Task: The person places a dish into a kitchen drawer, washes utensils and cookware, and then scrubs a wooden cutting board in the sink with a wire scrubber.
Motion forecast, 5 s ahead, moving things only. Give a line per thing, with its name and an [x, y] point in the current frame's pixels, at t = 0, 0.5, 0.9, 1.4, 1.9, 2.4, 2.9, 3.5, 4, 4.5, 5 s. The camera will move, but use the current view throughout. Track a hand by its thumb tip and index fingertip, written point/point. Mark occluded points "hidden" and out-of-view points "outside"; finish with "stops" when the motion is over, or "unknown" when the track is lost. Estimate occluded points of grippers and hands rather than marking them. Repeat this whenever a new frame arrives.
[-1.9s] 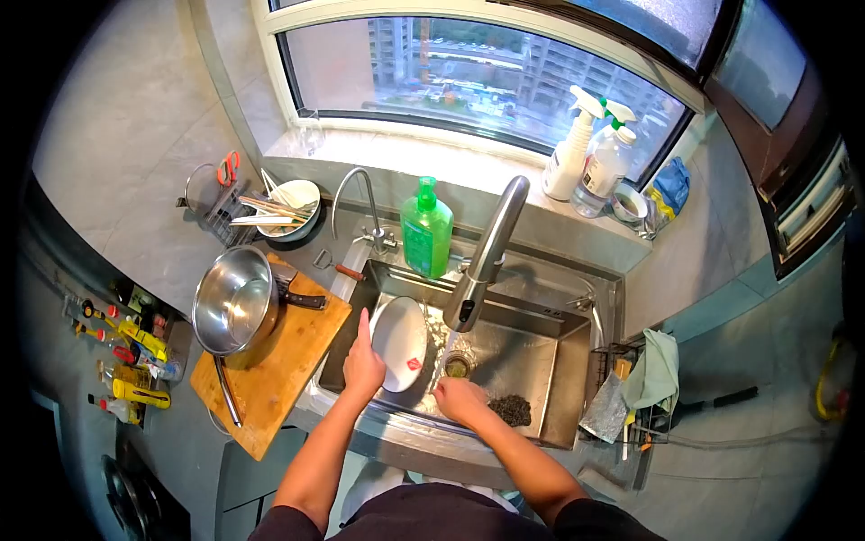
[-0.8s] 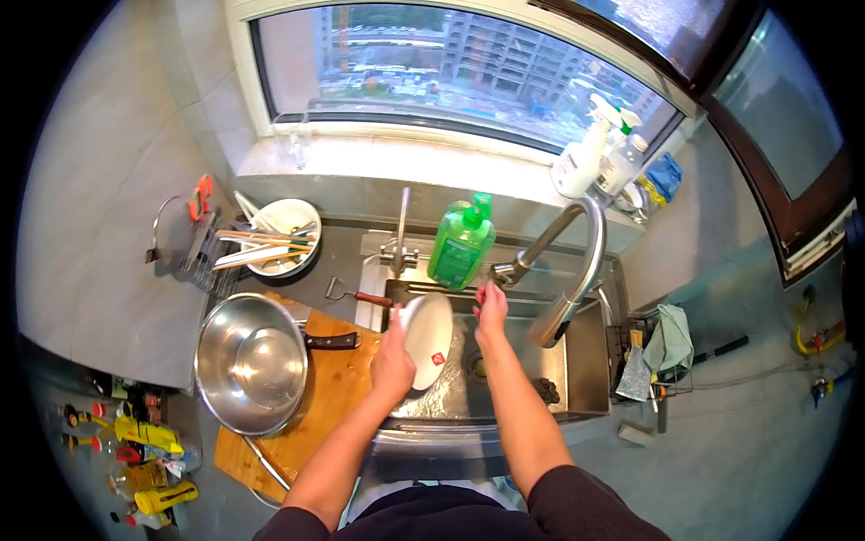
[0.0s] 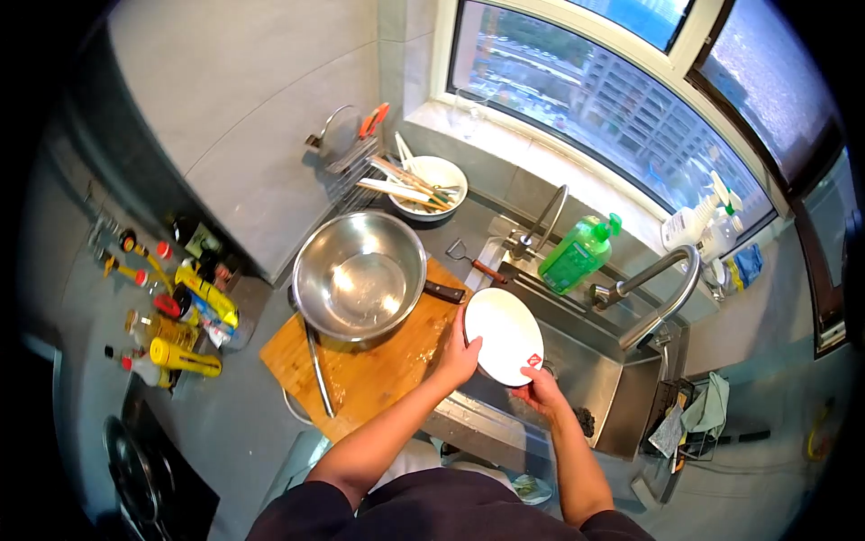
white plate with red sticker: [504, 337] [500, 384] [371, 465] [306, 520] [305, 527] [315, 529] outside outside outside outside outside
pull-out dish rack drawer: hidden hidden [265, 524] [265, 524] [265, 524] [263, 531] outside outside stops
left hand: [475, 336]/[460, 303] [429, 418]/[413, 399] [325, 503]/[320, 491] [254, 539]/[249, 529] [255, 535]/[246, 528] [254, 539]/[244, 534] outside outside outside outside outside
right hand: [522, 368]/[513, 366] [525, 412]/[517, 403] [409, 476]/[399, 470] [330, 538]/[326, 528] [326, 540]/[323, 532] outside/[333, 532] outside outside outside outside outside

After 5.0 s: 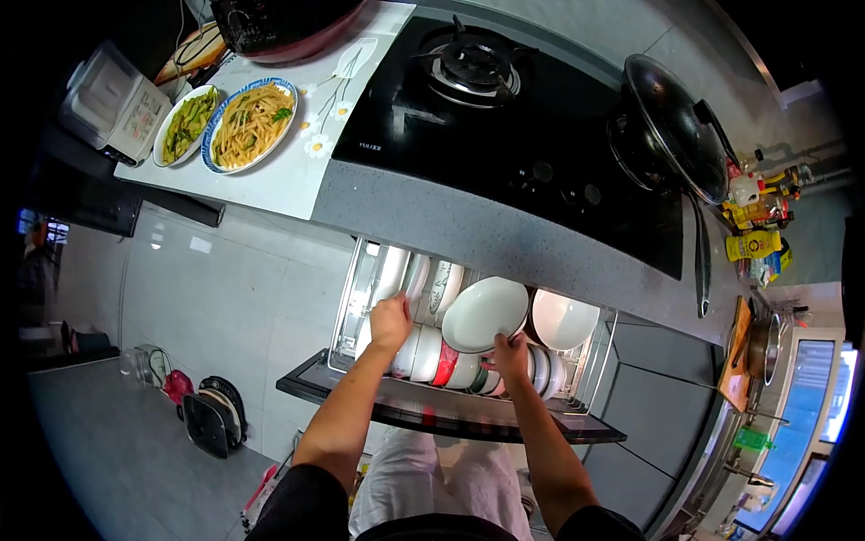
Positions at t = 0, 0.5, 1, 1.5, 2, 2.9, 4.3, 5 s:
white plate with red sticker: [485, 315] [490, 323] [451, 335] [418, 295] [407, 275] [422, 287] [518, 350] hidden
pull-out dish rack drawer: [459, 354] [459, 354] [459, 354] [459, 354] [459, 354] [459, 354] [495, 350] [508, 321]
pale blue-green plate: [406, 279] [407, 276] [400, 275] [402, 275] [391, 269] [406, 279] [502, 352] hidden
left hand: [405, 301]/[403, 304] [402, 292]/[399, 295] [391, 293]/[389, 295] [393, 291]/[391, 296] [403, 291]/[399, 293] [406, 314]/[406, 298] [564, 459]/[575, 440] [581, 409]/[590, 378]
right hand: [495, 334]/[502, 333] [502, 348]/[507, 339] [474, 356]/[491, 343] [421, 303]/[461, 269] [407, 287]/[443, 257] [415, 320]/[429, 289] [603, 441]/[607, 432] [630, 395]/[635, 381]

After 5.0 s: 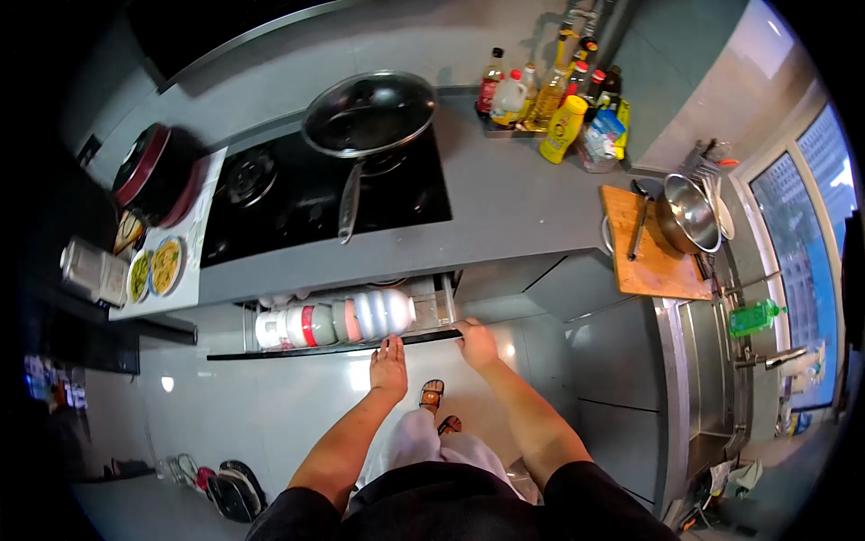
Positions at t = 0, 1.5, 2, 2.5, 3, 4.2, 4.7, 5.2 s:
large stainless steel bowl: [689, 214] [696, 245] [667, 447] outside outside hidden hidden hidden
metal spatula: [639, 222] [639, 222] [639, 222] [639, 222] [639, 222] [639, 222] [640, 217] [672, 239]
left hand: [398, 369]/[397, 340] [671, 231]/[660, 226] [661, 410]/[657, 407] [528, 508]/[538, 503] [502, 514]/[512, 511] [655, 258]/[655, 236] [645, 229]/[640, 219] [679, 251]/[674, 247]
right hand: [456, 343]/[454, 327] [700, 283]/[697, 280] [627, 468]/[628, 469] [484, 531]/[480, 531] [476, 524]/[478, 518] [680, 300]/[676, 299] [700, 267]/[709, 258] [695, 279]/[700, 278]

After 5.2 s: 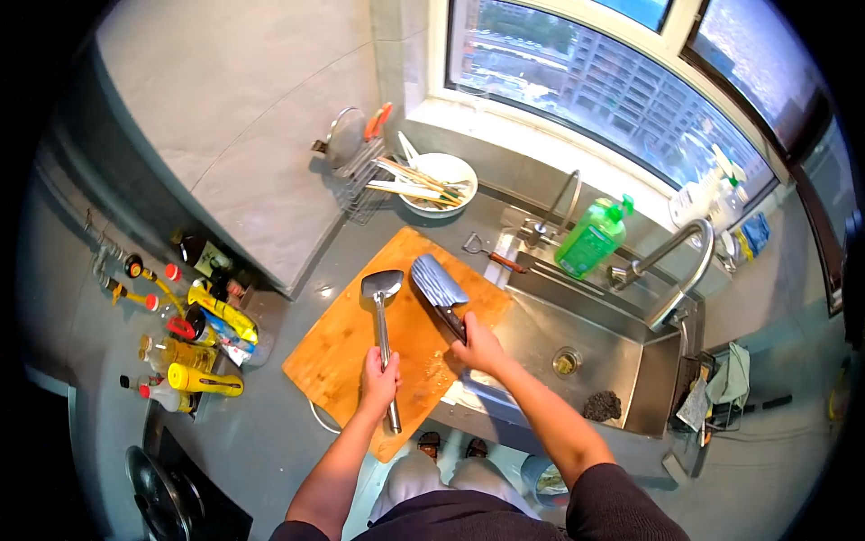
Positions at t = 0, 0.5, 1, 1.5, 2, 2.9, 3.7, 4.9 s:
cleaver with dark handle: [441, 289] [561, 342] [554, 341] [556, 343] [579, 361] [620, 394] [621, 404] [543, 348]
metal spatula: [384, 338] [535, 347] [540, 342] [535, 348] [552, 385] [565, 387] [573, 353] [535, 322]
left hand: [398, 355]/[391, 355] [565, 370]/[547, 360] [552, 358]/[548, 349] [548, 362]/[545, 356] [566, 385]/[564, 382] [561, 398]/[561, 404] [583, 361]/[584, 366] [553, 341]/[545, 334]
right hand: [454, 342]/[464, 325] [553, 395]/[564, 380] [594, 303]/[619, 289] [576, 329]/[590, 313] [571, 417]/[588, 384] [621, 419]/[618, 425] [627, 429]/[624, 435] [592, 275]/[591, 277]

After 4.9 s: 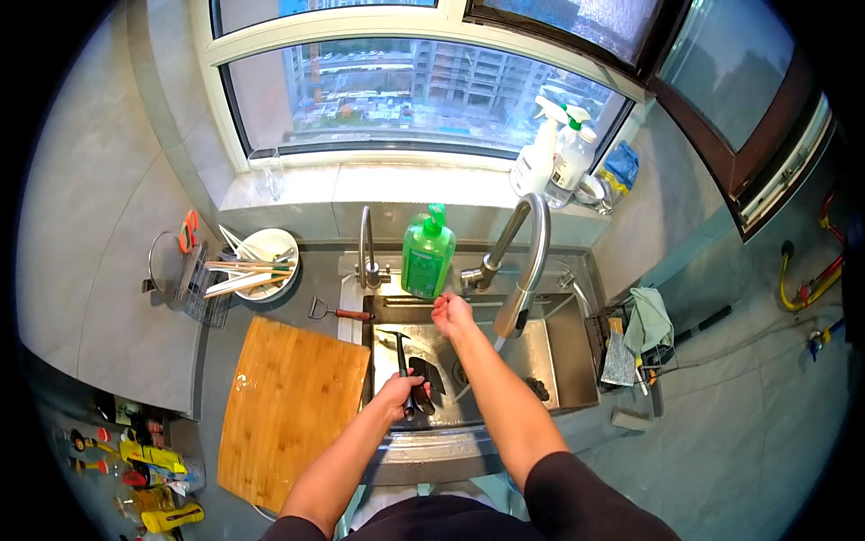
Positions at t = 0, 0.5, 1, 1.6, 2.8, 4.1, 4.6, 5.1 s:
cleaver with dark handle: [424, 380] [429, 378] [430, 371] [443, 371] [202, 378] [148, 289] [152, 296] [152, 296]
metal spatula: [401, 362] [406, 360] [406, 355] [426, 382] [194, 414] [171, 369] [174, 379] [222, 423]
left hand: [422, 377]/[413, 372] [425, 374]/[418, 367] [426, 368]/[417, 361] [446, 405]/[439, 400] [212, 449]/[206, 422] [182, 400]/[183, 382] [187, 409]/[186, 387] [250, 467]/[229, 438]
right hand: [443, 292]/[441, 295] [468, 280]/[455, 282] [449, 291]/[446, 296] [446, 392]/[442, 370] [230, 369]/[210, 352] [169, 280]/[163, 262] [180, 296]/[184, 282] [229, 446]/[235, 451]

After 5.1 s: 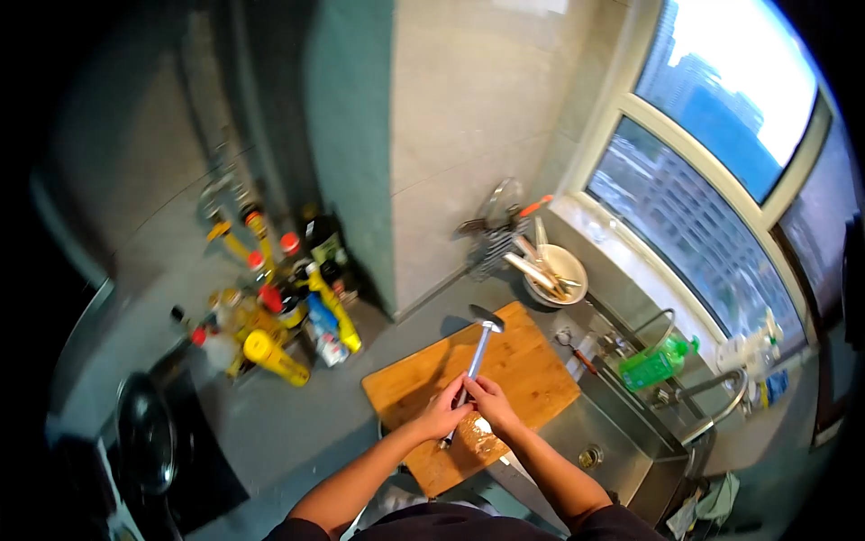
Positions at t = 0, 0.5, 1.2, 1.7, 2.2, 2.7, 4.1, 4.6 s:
metal spatula: [477, 357] [310, 414] [174, 431] [153, 418] [157, 439] [157, 446] hidden hidden
glass wok lid with black handle: [145, 431] [145, 431] [145, 431] [120, 438] [125, 444] [140, 438] [152, 444] [152, 444]
wooden cutting board: [470, 395] [470, 395] [470, 395] [470, 395] [470, 395] [470, 395] [472, 399] [477, 412]
left hand: [471, 406]/[466, 371] [354, 499]/[317, 459] [134, 454]/[113, 445] [110, 467]/[98, 454] [111, 463]/[99, 450] [125, 454]/[116, 442] [393, 408]/[363, 390] [383, 398]/[384, 402]
right hand: [465, 377]/[457, 383] [333, 483]/[328, 469] [201, 469]/[199, 458] [180, 455]/[171, 431] [172, 452]/[164, 436] [177, 454]/[174, 434] [494, 458]/[486, 463] [490, 472]/[483, 466]

